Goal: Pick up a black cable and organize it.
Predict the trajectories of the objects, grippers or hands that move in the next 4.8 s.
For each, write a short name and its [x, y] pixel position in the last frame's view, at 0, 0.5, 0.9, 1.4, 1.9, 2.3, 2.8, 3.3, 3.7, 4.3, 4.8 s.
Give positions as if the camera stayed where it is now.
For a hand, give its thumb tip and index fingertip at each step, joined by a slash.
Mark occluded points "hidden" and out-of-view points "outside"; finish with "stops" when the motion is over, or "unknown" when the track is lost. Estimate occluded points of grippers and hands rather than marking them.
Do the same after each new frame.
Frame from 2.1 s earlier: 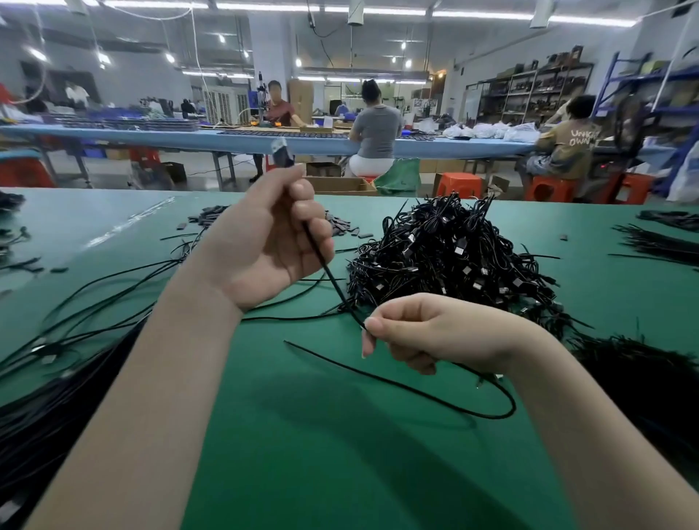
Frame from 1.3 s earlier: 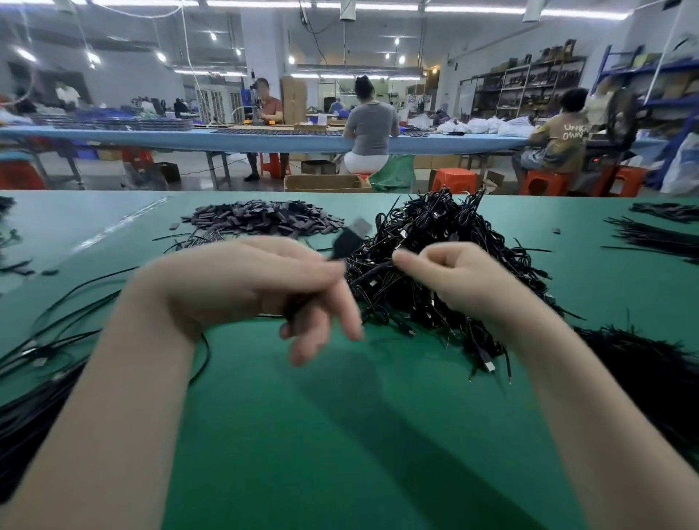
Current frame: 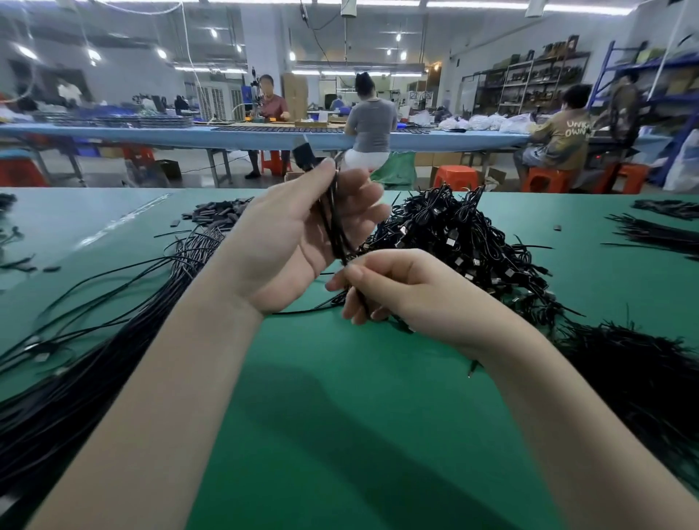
black USB cable: [336, 235] [365, 238] [362, 235] [368, 250] [415, 298] [426, 437] [398, 285] [358, 272] [404, 251] [405, 274] [431, 308]
black twist tie: hidden hidden hidden hidden hidden hidden hidden hidden [460, 266] [404, 274] [420, 301]
left hand: [332, 160]/[371, 182] [354, 178]/[371, 214] [347, 173]/[367, 202] [367, 191]/[383, 223] [387, 289]/[427, 258] [386, 453]/[372, 438] [400, 277]/[401, 296] [387, 240]/[375, 272] [408, 264]/[387, 296] [416, 280]/[403, 302] [430, 310]/[406, 301]
right hand: [345, 270]/[328, 290] [376, 238]/[360, 242] [379, 235]/[362, 228] [343, 259]/[359, 252] [406, 307]/[419, 329] [422, 453]/[439, 468] [608, 339]/[616, 345] [623, 345]/[630, 347] [462, 278]/[465, 262] [406, 270]/[406, 271] [416, 289]/[418, 300]

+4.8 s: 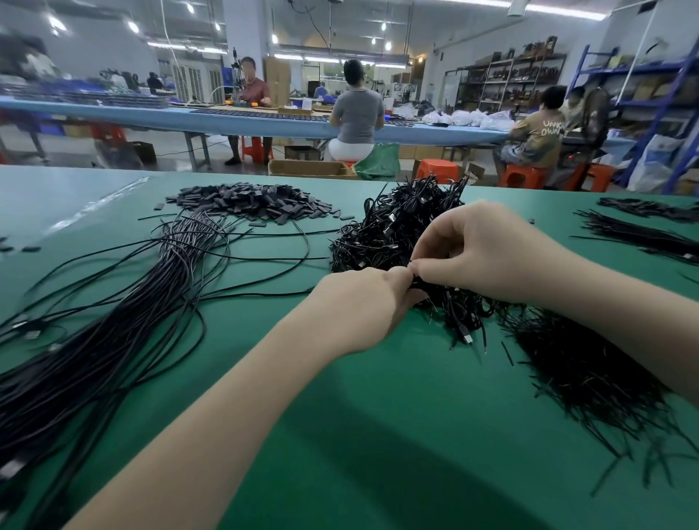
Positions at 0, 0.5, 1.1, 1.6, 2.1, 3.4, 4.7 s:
black USB cable: [421, 284] [444, 301] [447, 251] [417, 243] [428, 224] [369, 234] [388, 227]
black twist tie: [413, 275] [431, 285] [442, 281] [427, 266] [435, 242] [381, 228] [377, 217]
left hand: [419, 286]/[397, 279] [447, 308]/[419, 314] [445, 264]/[435, 299] [418, 236]/[415, 271] [422, 228]/[427, 264] [375, 221]/[381, 250] [376, 220]/[390, 204]
right hand: [409, 265]/[411, 275] [430, 286]/[417, 281] [465, 264]/[446, 279] [428, 267]/[427, 276] [436, 239]/[427, 248] [388, 238]/[396, 244] [385, 225]/[386, 228]

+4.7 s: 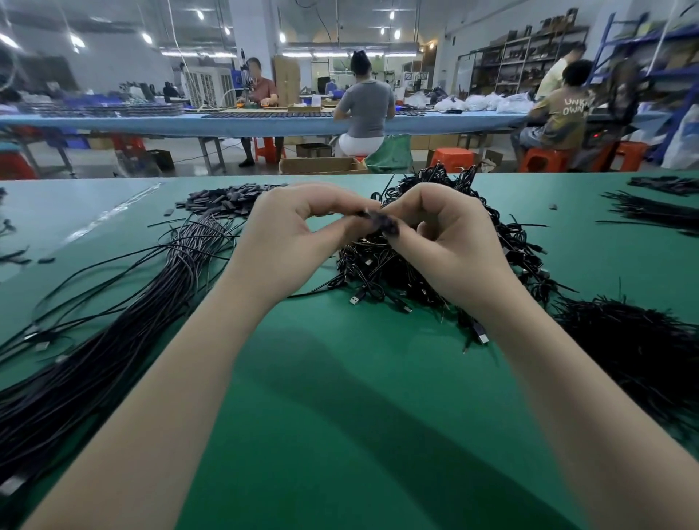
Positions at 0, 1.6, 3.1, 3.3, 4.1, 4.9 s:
black USB cable: [384, 224] [339, 240] hidden hidden hidden hidden
black twist tie: [371, 214] [357, 239] hidden hidden hidden hidden
black USB cable: hidden hidden hidden [170, 182] [452, 223] [374, 311]
left hand: [371, 217]/[384, 199] [368, 234]/[362, 229] unknown
right hand: [382, 222]/[383, 226] [372, 230]/[372, 235] [376, 351]/[369, 343] [376, 338]/[375, 308] [470, 210]/[463, 244] [385, 314]/[399, 339]

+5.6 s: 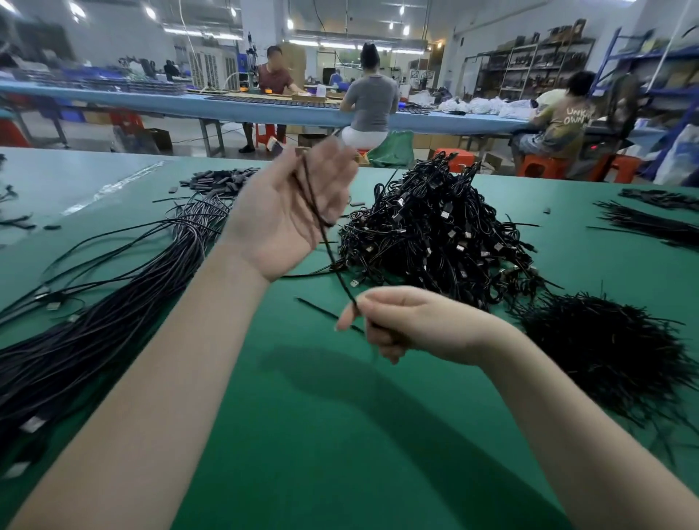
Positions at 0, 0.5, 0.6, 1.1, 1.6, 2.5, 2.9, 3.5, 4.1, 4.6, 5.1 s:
black USB cable: [331, 257] [344, 228] [325, 217] [363, 232] [366, 265] [387, 258] [407, 282] [365, 310] [339, 304] [356, 289] [367, 319]
black twist tie: hidden hidden hidden hidden hidden hidden hidden hidden hidden [367, 305] [364, 324]
left hand: [302, 148]/[349, 143] [326, 160]/[368, 156] [317, 145]/[360, 147] [363, 190]/[398, 199] [378, 212]/[386, 232] [393, 225]/[402, 250] [377, 286]/[412, 241] [357, 312]/[342, 324] [335, 308]/[320, 329] [358, 298]/[350, 319] [374, 324]/[355, 334]
right hand: [357, 301]/[345, 331] [364, 279]/[357, 306] [367, 301]/[371, 327] [366, 261]/[354, 287] [380, 252]/[369, 260] [370, 265]/[378, 286] [391, 285]/[404, 308] [528, 290]/[546, 284] [577, 305]/[601, 303] [373, 297]/[380, 299] [357, 301]/[364, 304]

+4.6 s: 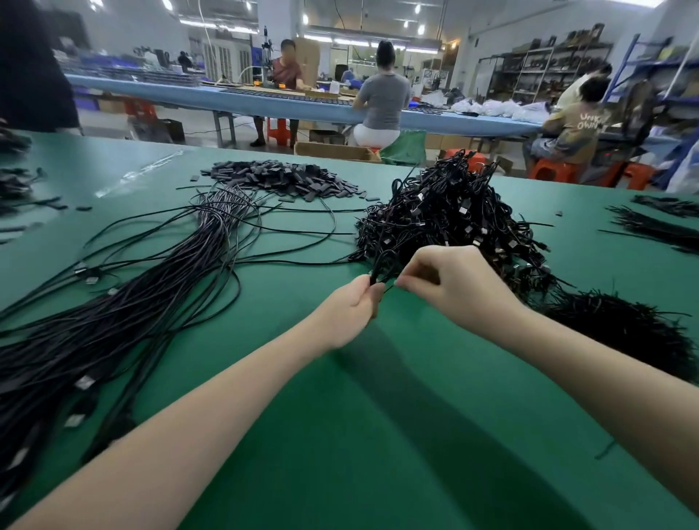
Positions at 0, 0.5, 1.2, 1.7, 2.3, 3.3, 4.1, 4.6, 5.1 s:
black USB cable: [379, 273] [389, 301] [385, 275] [370, 276] [377, 280] [379, 300] [378, 296] [364, 302] [381, 302]
black twist tie: [391, 287] [388, 304] [396, 279] [381, 294] [380, 288] [380, 294] [384, 288] [375, 289] [382, 289]
left hand: [381, 282]/[373, 301] [395, 307]/[377, 315] [387, 283]/[392, 304] [369, 279]/[364, 277] [373, 283]/[372, 285] [370, 286]/[378, 312] [368, 294]/[388, 278] [373, 278]/[363, 272] [378, 302]/[386, 284]
right hand: [397, 280]/[404, 282] [382, 283]/[388, 286] [394, 274]/[396, 287] [382, 291]/[382, 302] [381, 289]/[379, 293] [387, 294]/[386, 303] [393, 288]/[391, 292] stops

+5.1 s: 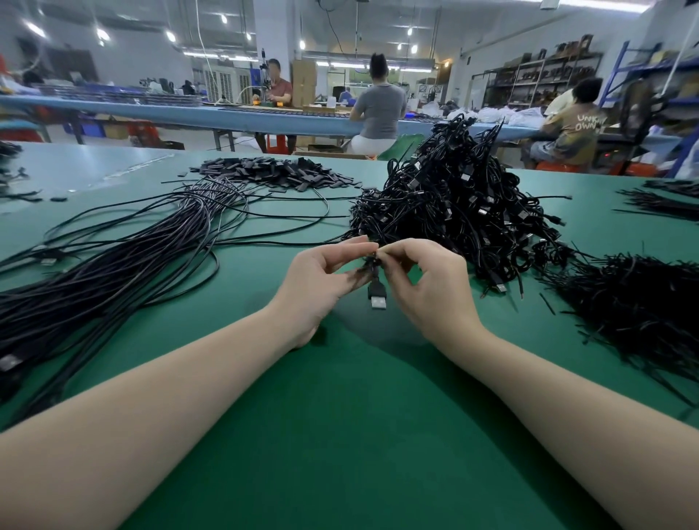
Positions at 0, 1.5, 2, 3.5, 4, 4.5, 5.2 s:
black USB cable: [375, 271] [352, 271] [376, 253] hidden hidden hidden hidden
black USB cable: hidden hidden hidden hidden hidden [353, 104] [392, 219]
left hand: [372, 272]/[380, 248] [364, 251]/[366, 248] [375, 255]/[377, 269] [184, 233]/[191, 227] unknown
right hand: [385, 255]/[381, 257] [376, 263]/[374, 264] [391, 252]/[389, 257] [348, 289]/[348, 287] [351, 287]/[349, 285] [370, 238]/[403, 187] [414, 217]/[402, 235]

